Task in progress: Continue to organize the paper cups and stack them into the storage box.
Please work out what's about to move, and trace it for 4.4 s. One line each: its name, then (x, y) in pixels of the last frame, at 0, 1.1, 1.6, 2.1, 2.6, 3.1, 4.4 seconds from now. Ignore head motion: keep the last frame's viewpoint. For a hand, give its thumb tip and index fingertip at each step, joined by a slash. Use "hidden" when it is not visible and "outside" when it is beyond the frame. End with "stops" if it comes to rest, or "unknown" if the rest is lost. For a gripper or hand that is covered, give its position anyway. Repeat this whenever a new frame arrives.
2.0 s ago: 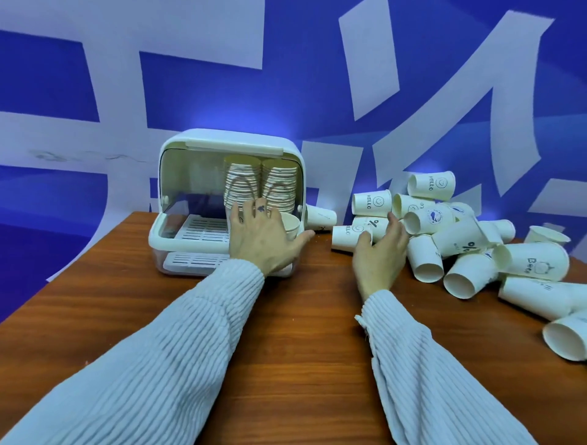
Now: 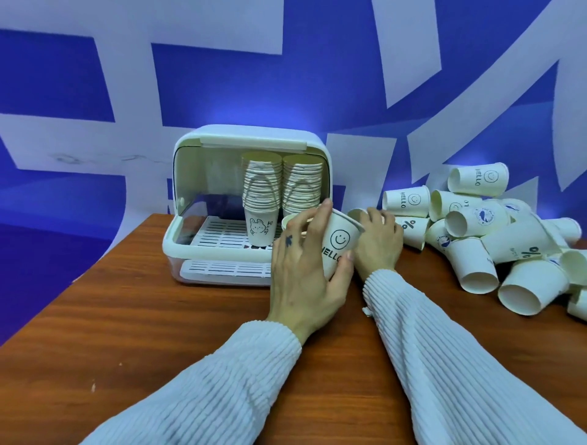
white paper cup: (358, 218) (304, 230) hidden hidden hidden hidden hidden
HELLO smiley paper cup: (338, 240) (270, 178) (296, 190) (305, 226) hidden hidden hidden
percent-sign paper cup: (410, 231) (410, 231) (410, 231) (410, 231) (406, 228) (378, 252) (297, 208)
HELLO smiley paper cup: (406, 201) (406, 201) (406, 201) (406, 201) (406, 201) (406, 201) (385, 197)
left hand: (347, 251)/(323, 198) (287, 186)/(240, 170) (311, 203)/(281, 179) (317, 238)/(290, 215) (360, 286)/(371, 241) (377, 306)/(371, 248) (323, 212)/(269, 171)
right hand: (359, 232)/(362, 213) (321, 216)/(307, 210) (332, 219)/(315, 212) (328, 221)/(324, 200) (407, 236)/(409, 221) (396, 253)/(397, 244) (413, 200)/(421, 190)

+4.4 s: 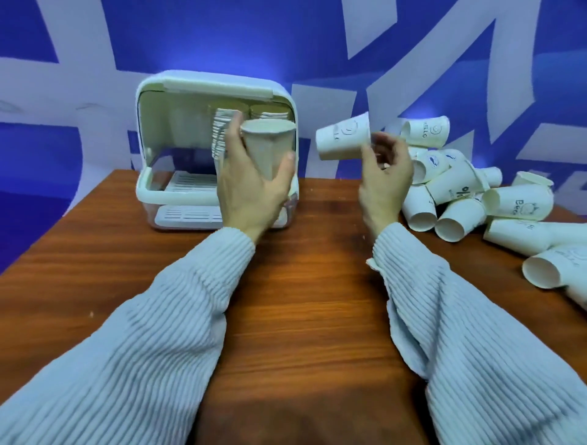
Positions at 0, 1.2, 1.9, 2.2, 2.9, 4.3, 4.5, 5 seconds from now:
percent-sign paper cup: (268, 147) (277, 164) hidden hidden hidden hidden hidden hidden
white smiley paper cup: (419, 207) (419, 207) (419, 207) (419, 207) (383, 197) (214, 134) (215, 134) (276, 150)
percent-sign paper cup: (460, 218) (460, 218) (460, 218) (458, 218) (452, 222) (268, 137) (261, 169) hidden
left hand: (290, 153)/(239, 115) (295, 174)/(266, 162) (383, 252)/(379, 214) (426, 236)/(428, 196) (406, 215)/(385, 202) (224, 132)/(168, 106) (230, 136)/(185, 117) (288, 152)/(259, 128)
right hand: (368, 144)/(374, 135) (301, 201)/(301, 184) (454, 202)/(453, 188) (453, 215)/(466, 197) (459, 212)/(468, 196) (280, 131)/(271, 125) (267, 171)/(256, 167) (318, 163)/(312, 158)

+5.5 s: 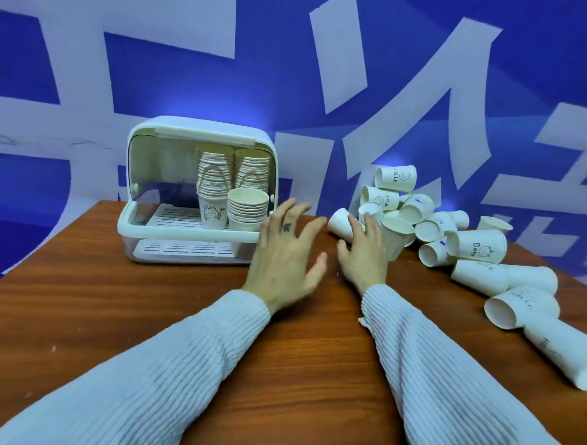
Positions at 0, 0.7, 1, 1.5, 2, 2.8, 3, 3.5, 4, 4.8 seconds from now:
blue-print paper cup: (342, 224) (335, 239) (315, 261) (315, 244) (192, 149) (253, 167) (256, 199) hidden hidden hidden
percent-sign paper cup: (395, 237) (395, 237) (395, 229) (393, 215) (252, 168) hidden hidden hidden hidden hidden
blue-logo paper cup: (370, 216) (370, 216) (370, 216) (370, 216) (370, 216) (370, 216) (370, 216) (370, 216) (372, 214) (394, 252)
left hand: (323, 256)/(320, 221) (335, 274)/(299, 216) (328, 269)/(298, 218) (332, 256)/(304, 204) (220, 157)/(169, 136) (264, 180)/(240, 146) (273, 202)/(242, 185) (349, 259)/(341, 222) (350, 273)/(345, 237) (375, 281)/(359, 239)
right hand: (344, 241)/(351, 217) (337, 225)/(337, 219) (363, 233)/(368, 215) (387, 228)/(378, 219) (272, 169)/(267, 159) (284, 201)/(278, 194) (299, 211)/(295, 203) (365, 243)/(365, 229) (359, 237)/(362, 223) (391, 237)/(405, 227)

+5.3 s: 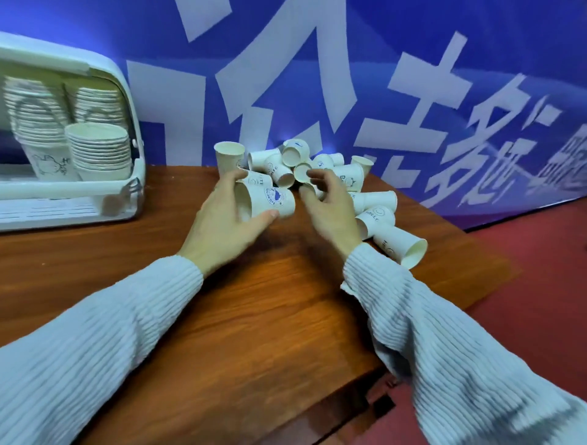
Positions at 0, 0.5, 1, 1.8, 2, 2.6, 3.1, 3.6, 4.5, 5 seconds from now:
blue-logo paper cup: (266, 201) (295, 249) (174, 148) outside outside (94, 129) hidden hidden hidden hidden
HELLO smiley paper cup: (256, 181) (256, 181) (256, 181) (256, 181) (256, 181) (256, 181) (299, 218) (292, 204) outside (3, 33)
HELLO smiley paper cup: (400, 245) (395, 247) (273, 175) (76, 131) (82, 127) hidden hidden hidden hidden hidden
white printed paper cup: (358, 202) (358, 202) (358, 202) (358, 202) (358, 202) (358, 202) (334, 215) (328, 205) (68, 94) (85, 121)
left hand: (276, 213)/(247, 174) (303, 258)/(286, 212) (185, 144)/(134, 105) outside (1, 59)/outside (134, 146)/(106, 112) (308, 230)/(287, 193) (297, 220)/(279, 186) outside (51, 55)/outside
right hand: (301, 185)/(303, 175) (385, 258)/(404, 231) (288, 185)/(310, 156) (51, 155)/(70, 102) (78, 130)/(94, 72) (199, 165)/(208, 128) (325, 205)/(338, 188) (333, 226)/(341, 190) (77, 98)/(66, 61) (104, 133)/(119, 74)

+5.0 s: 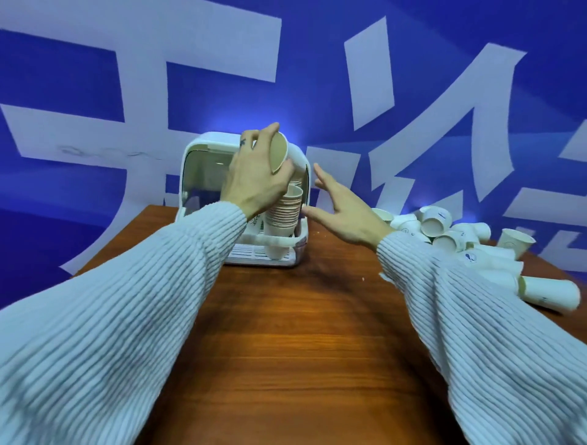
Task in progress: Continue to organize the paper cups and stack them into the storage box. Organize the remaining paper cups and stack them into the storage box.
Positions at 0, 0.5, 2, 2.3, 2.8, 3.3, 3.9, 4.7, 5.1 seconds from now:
HELLO smiley paper cup: (279, 154) (300, 197) hidden hidden hidden hidden hidden hidden hidden
HELLO smiley paper cup: hidden hidden (465, 304) (392, 260) (322, 204) (237, 168) (278, 155) (287, 191) (287, 191)
bear-print paper cup: hidden hidden hidden (489, 285) (405, 221) (284, 166) (285, 194) hidden hidden
left hand: (288, 159)/(276, 125) (314, 209)/(298, 183) (489, 336)/(476, 286) (404, 284)/(389, 242) (336, 218)/(309, 167) (258, 183)/(217, 149) (290, 160)/(259, 128) (300, 207)/(273, 173) (297, 223)/(267, 176)
right hand: (302, 207)/(316, 164) (364, 226)/(377, 187) (502, 281)/(495, 282) (493, 273)/(517, 265) (421, 218)/(428, 197) (298, 156)/(291, 153) (311, 178)/(306, 172) (319, 215)/(315, 206) (318, 246)/(319, 232)

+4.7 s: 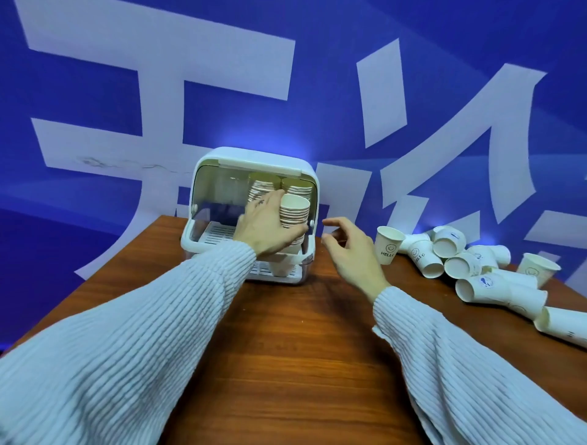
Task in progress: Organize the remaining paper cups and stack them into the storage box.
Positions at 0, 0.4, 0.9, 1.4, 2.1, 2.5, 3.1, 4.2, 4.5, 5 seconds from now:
HELLO smiley paper cup: (388, 245) (388, 245) (388, 245) (390, 243) (382, 283) (382, 283) (374, 272) (250, 186) (256, 169) (293, 171)
blue-logo paper cup: (482, 289) (482, 289) (482, 289) (482, 289) (483, 290) (474, 285) (459, 301) (283, 201) (285, 207) hidden
left hand: (306, 224)/(281, 189) (303, 241)/(274, 192) (381, 265)/(374, 222) (387, 288)/(378, 253) (396, 302)/(379, 253) (396, 301)/(377, 252) (392, 279)/(362, 245) (266, 177)/(232, 167) (274, 164)/(235, 152) (307, 173)/(278, 150)
right hand: (325, 233)/(322, 224) (324, 265)/(326, 250) (374, 264)/(372, 252) (388, 255)/(390, 232) (481, 285)/(498, 272) (486, 284)/(504, 277) (474, 300)/(473, 297) (300, 195)/(289, 197) (290, 216)/(292, 216) (284, 216)/(307, 187)

